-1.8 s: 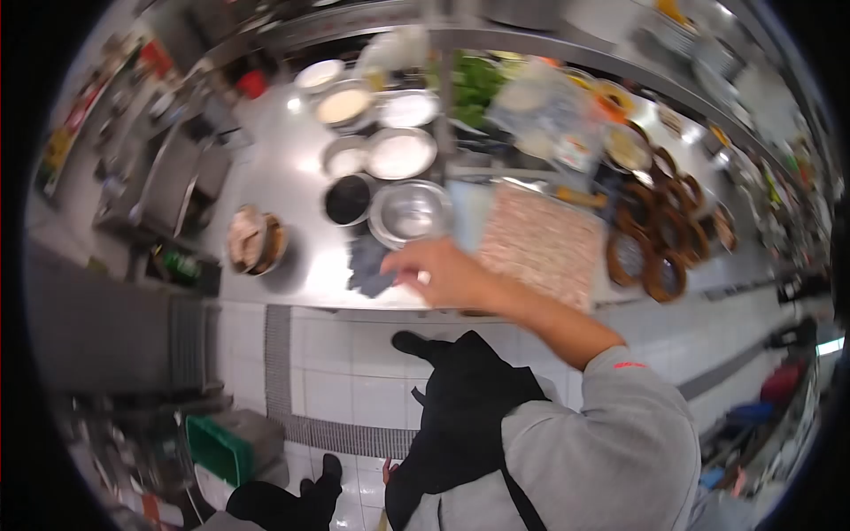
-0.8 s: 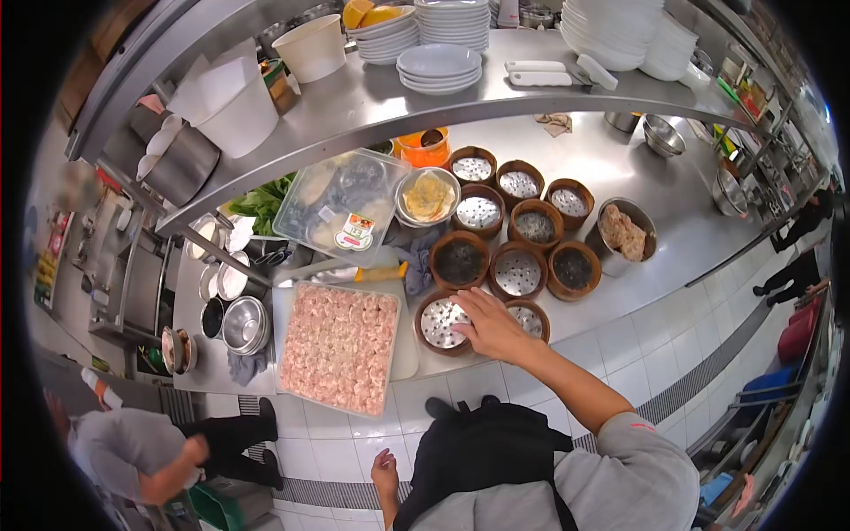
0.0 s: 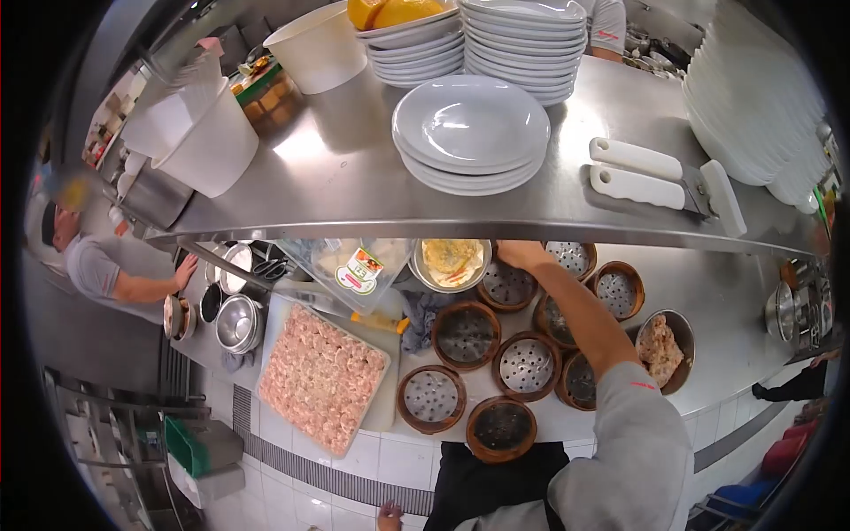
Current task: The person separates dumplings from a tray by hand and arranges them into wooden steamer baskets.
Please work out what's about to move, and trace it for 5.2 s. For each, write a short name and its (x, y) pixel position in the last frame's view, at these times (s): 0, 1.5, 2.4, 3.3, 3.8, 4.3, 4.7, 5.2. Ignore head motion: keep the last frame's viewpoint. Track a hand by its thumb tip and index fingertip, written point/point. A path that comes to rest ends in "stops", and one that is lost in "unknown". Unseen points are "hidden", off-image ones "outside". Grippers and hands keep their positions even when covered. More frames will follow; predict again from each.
left hand: (392, 504)/(387, 496) (393, 494)/(387, 488) (384, 480)/(379, 473) (392, 490)/(387, 482) (404, 482)/(401, 475) (391, 485)/(385, 477) (397, 492)/(389, 487) (403, 496)/(397, 487)
right hand: (501, 231)/(500, 227) (546, 253)/(555, 237) (599, 285)/(614, 274) (537, 332)/(555, 310) (541, 330)/(554, 309) (514, 338)/(521, 317) (486, 304)/(491, 286) (481, 327)/(484, 303)

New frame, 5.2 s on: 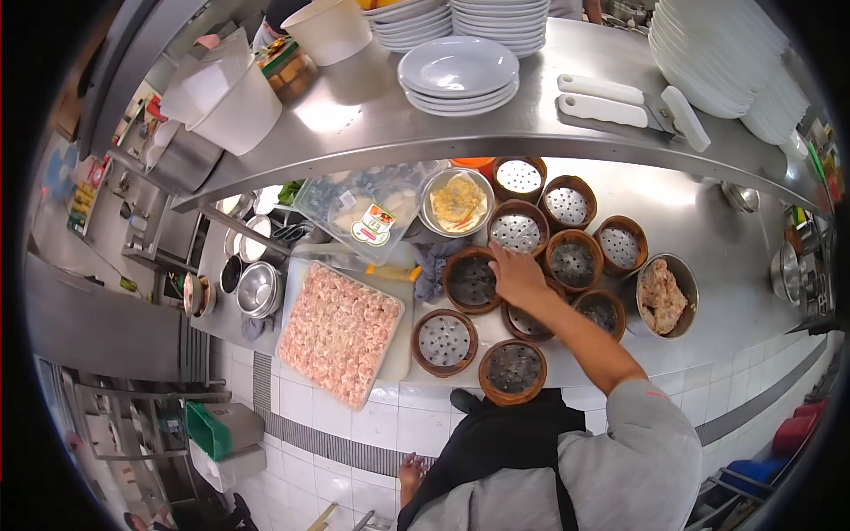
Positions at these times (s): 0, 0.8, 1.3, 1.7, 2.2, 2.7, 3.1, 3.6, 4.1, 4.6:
left hand: (420, 456)/(414, 447) (417, 457)/(414, 451) (391, 437)/(388, 428) (398, 443)/(396, 433) (397, 438)/(396, 430) (394, 443)/(392, 435) (378, 440)/(376, 432) (289, 365)/(285, 354) (326, 307)/(326, 293) (343, 296)/(345, 282)
right hand: (488, 266)/(490, 244) (510, 322)/(519, 302) (510, 326)/(526, 305) (578, 316)/(594, 299) (492, 376)/(505, 353) (439, 388)/(445, 362) (427, 366)/(429, 344) (376, 373)/(374, 360) (352, 332)/(351, 314) (355, 309)/(357, 292)

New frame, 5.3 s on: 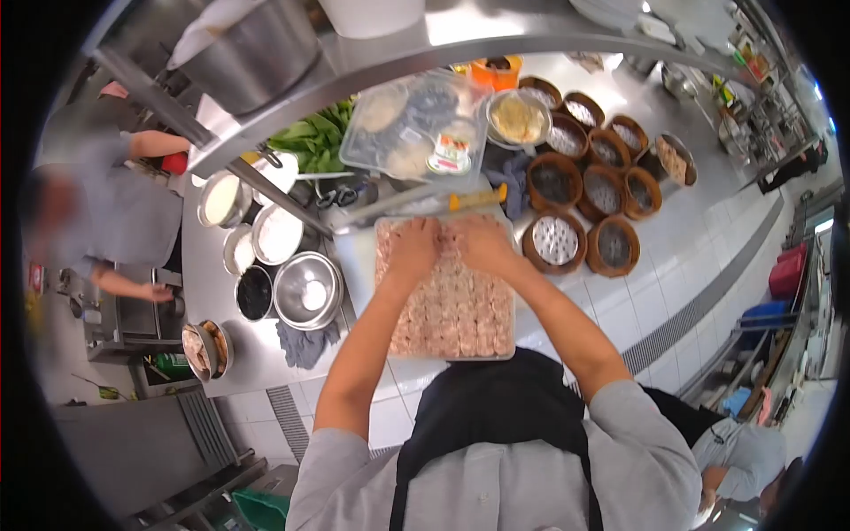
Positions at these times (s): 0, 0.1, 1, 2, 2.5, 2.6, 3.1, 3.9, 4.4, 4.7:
clear plastic tray of dumplings: (445, 288) (445, 288) (442, 288) (427, 323) (442, 296) stops
left hand: (440, 243)/(434, 223) (440, 244)/(438, 223) (433, 360)/(431, 366) (358, 322)/(350, 321) (380, 252)/(381, 239) (365, 276)/(363, 265) (366, 303)/(351, 281) (377, 294)/(361, 280) (388, 295)/(367, 283) (387, 296)/(363, 281)
right hand: (459, 241)/(456, 224) (481, 238)/(476, 221) (498, 239)/(495, 225) (500, 346)/(506, 348) (460, 369)/(463, 380) (459, 362)/(462, 370) (374, 281)/(367, 272) (383, 294)/(370, 273) (400, 291)/(375, 275) (403, 288)/(373, 271)

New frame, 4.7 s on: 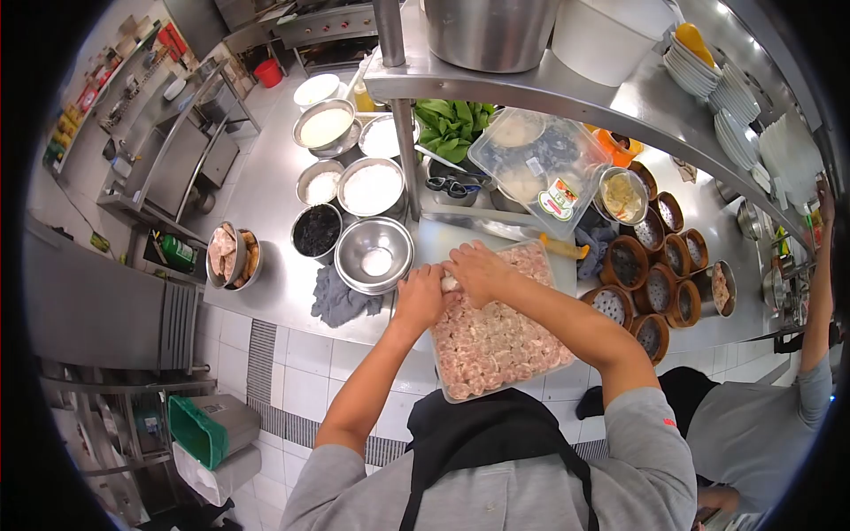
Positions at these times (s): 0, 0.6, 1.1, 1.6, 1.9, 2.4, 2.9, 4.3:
raw pork dumpling: (450, 283) (461, 287) (492, 278) (630, 277) (670, 202) hidden hidden hidden
raw pork dumpling: hidden (452, 291) (461, 276) (538, 304) (585, 311) (620, 308) (654, 285) hidden
raw pork dumpling: hidden hidden (448, 280) (523, 313) (563, 331) (594, 332) (634, 293) (585, 338)
left hand: (454, 295)/(440, 272) (453, 299)/(448, 276) (468, 290)/(468, 263) (541, 305)/(532, 290) (569, 312)/(555, 302) (604, 314)/(585, 304) (651, 284)/(631, 262) (598, 333)/(586, 325)
right hand: (472, 295)/(452, 267) (476, 291)/(464, 270) (479, 285)/(479, 263) (617, 275)/(624, 261) (661, 202)/(662, 194) (639, 180)/(639, 171) (650, 297)/(648, 276) (642, 184)/(641, 180)

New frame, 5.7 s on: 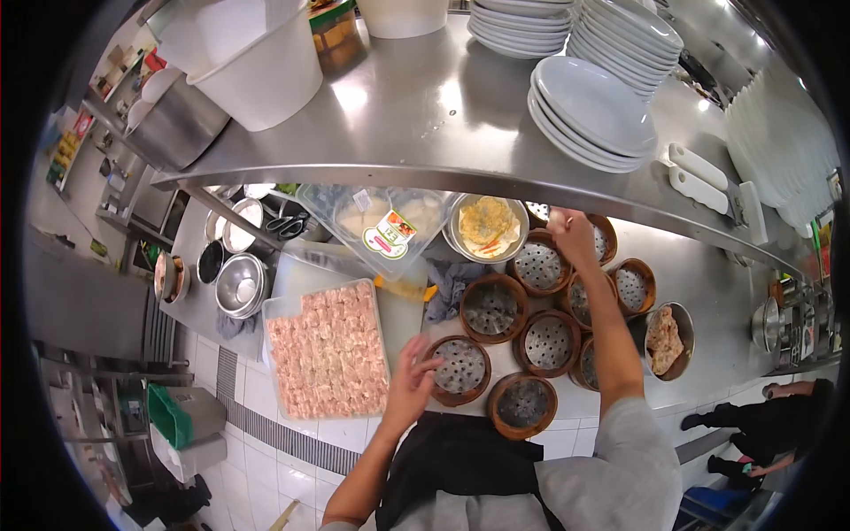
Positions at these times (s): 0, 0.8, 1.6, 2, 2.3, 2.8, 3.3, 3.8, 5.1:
raw pork dumpling: (559, 219) (537, 204) stops
raw pork dumpling: hidden hidden hidden hidden hidden hidden (331, 304) (349, 305) (349, 308)
left hand: (430, 372)/(417, 331) (314, 306)/(300, 292) (320, 292)/(293, 279) (330, 302)/(311, 279) (326, 306)/(311, 288) (326, 309)/(332, 282) (325, 316)/(329, 287) (329, 320)/(329, 295) (328, 321)/(329, 297)
right hand: (554, 219)/(557, 209) (392, 358)/(389, 340) (368, 363)/(365, 343) (367, 363)/(365, 347) (371, 367)/(366, 352) (369, 341)/(362, 322) (355, 313)/(335, 295) (368, 308)/(352, 294) (353, 319)/(353, 304)

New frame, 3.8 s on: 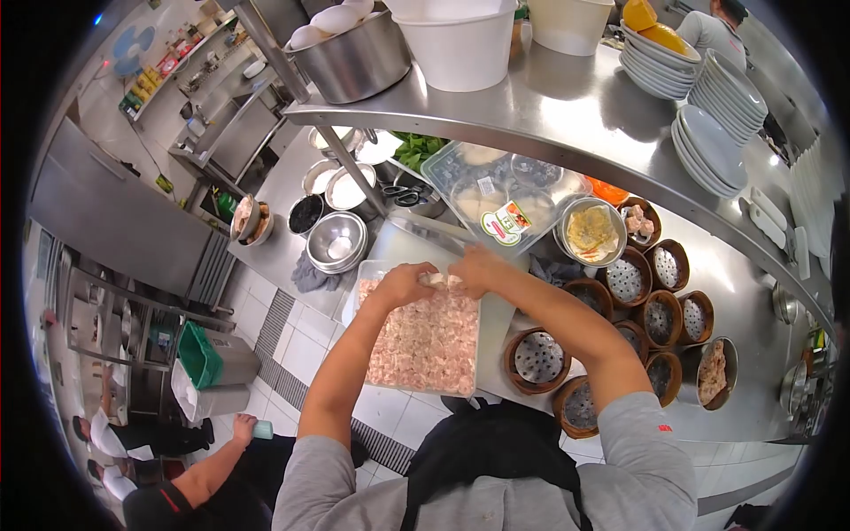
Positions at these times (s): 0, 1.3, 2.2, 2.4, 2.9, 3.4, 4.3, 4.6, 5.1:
raw pork dumpling: (452, 281) (452, 284) (462, 269) (459, 291) (518, 341) (635, 228) hidden hidden hidden
clump of raw pork dumplings: (433, 280) (431, 280) (435, 268) (439, 288) (455, 333) (475, 356) (488, 365) stops
left hand: (432, 291)/(436, 267) (431, 291)/(434, 270) (423, 266)/(434, 262) (443, 304)/(447, 279) (462, 330)/(464, 318) (480, 356)/(481, 346) (494, 366)/(493, 350) stops
right hand: (471, 288)/(457, 271) (457, 294)/(455, 281) (448, 260)/(451, 273) (445, 285)/(463, 299) (514, 355)/(513, 326) (641, 228)/(644, 221) (641, 235)/(642, 222) (637, 224)/(641, 215) (636, 216)/(636, 211)

